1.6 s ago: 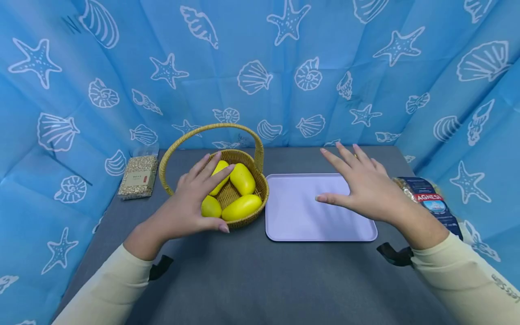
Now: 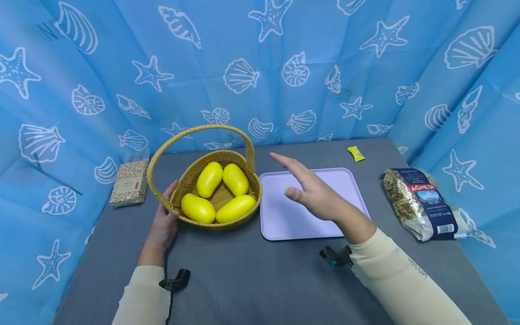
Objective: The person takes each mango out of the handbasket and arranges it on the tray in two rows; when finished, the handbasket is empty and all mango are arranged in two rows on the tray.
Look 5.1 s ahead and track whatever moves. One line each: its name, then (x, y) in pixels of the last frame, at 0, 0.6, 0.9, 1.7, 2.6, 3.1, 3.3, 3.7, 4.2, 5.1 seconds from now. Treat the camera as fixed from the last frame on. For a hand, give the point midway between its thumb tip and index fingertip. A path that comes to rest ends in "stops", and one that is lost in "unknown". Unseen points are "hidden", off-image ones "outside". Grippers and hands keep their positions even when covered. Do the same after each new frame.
yellow mango: (236, 209) (236, 209) (236, 209) (226, 211) (224, 201) (244, 191) (255, 190) (279, 184) (292, 186) (293, 183)
right hand: (281, 169) (262, 165) (249, 162) (225, 210) (228, 199) (252, 187) (264, 186) (289, 180) (300, 180) (299, 181)

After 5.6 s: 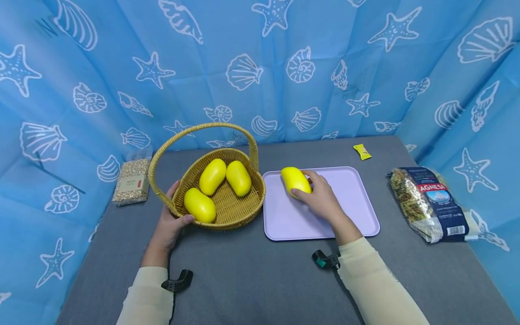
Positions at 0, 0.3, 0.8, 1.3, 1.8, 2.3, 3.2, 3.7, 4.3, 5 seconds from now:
right hand: (303, 180) (303, 180) (303, 180) (302, 180) (310, 170) (315, 159) (278, 169) (240, 185) (211, 183) (206, 201)

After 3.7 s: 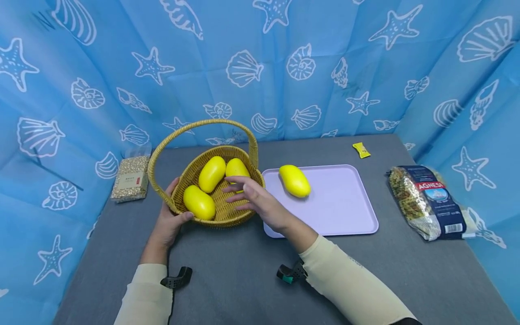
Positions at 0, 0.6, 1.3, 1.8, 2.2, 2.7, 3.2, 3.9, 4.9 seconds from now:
yellow mango: (199, 202) (199, 202) (201, 208) (201, 207) (200, 197) (210, 193) (240, 193) (284, 188) (325, 169)
right hand: (240, 182) (211, 181) (205, 198) (205, 202) (205, 194) (218, 192) (250, 193) (293, 191) (334, 169)

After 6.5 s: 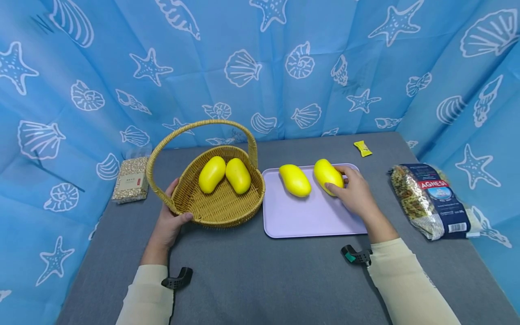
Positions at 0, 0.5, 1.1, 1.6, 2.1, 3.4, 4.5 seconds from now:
right hand: (336, 175) (336, 175) (337, 173) (343, 166) (342, 158) (280, 166) (228, 171)

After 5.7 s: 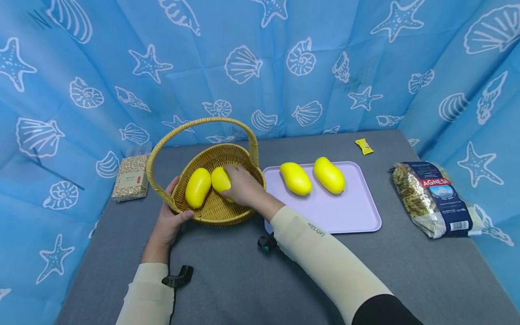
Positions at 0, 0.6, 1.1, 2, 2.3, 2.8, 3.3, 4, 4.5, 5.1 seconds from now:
yellow mango: (223, 181) (218, 173) (223, 176) (266, 198) (281, 205) (298, 212) stops
right hand: (227, 178) (223, 170) (228, 174) (272, 196) (287, 203) (304, 209) (307, 209) (307, 209) (310, 205) (316, 190)

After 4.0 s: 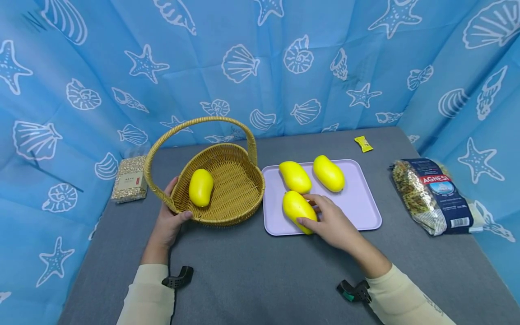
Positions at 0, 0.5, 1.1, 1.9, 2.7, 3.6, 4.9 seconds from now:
yellow mango: (202, 188) (202, 188) (202, 188) (202, 188) (202, 188) (202, 188) (199, 205)
right hand: (306, 208) (309, 204) (315, 189) (311, 162) (241, 181) (205, 183) (201, 204)

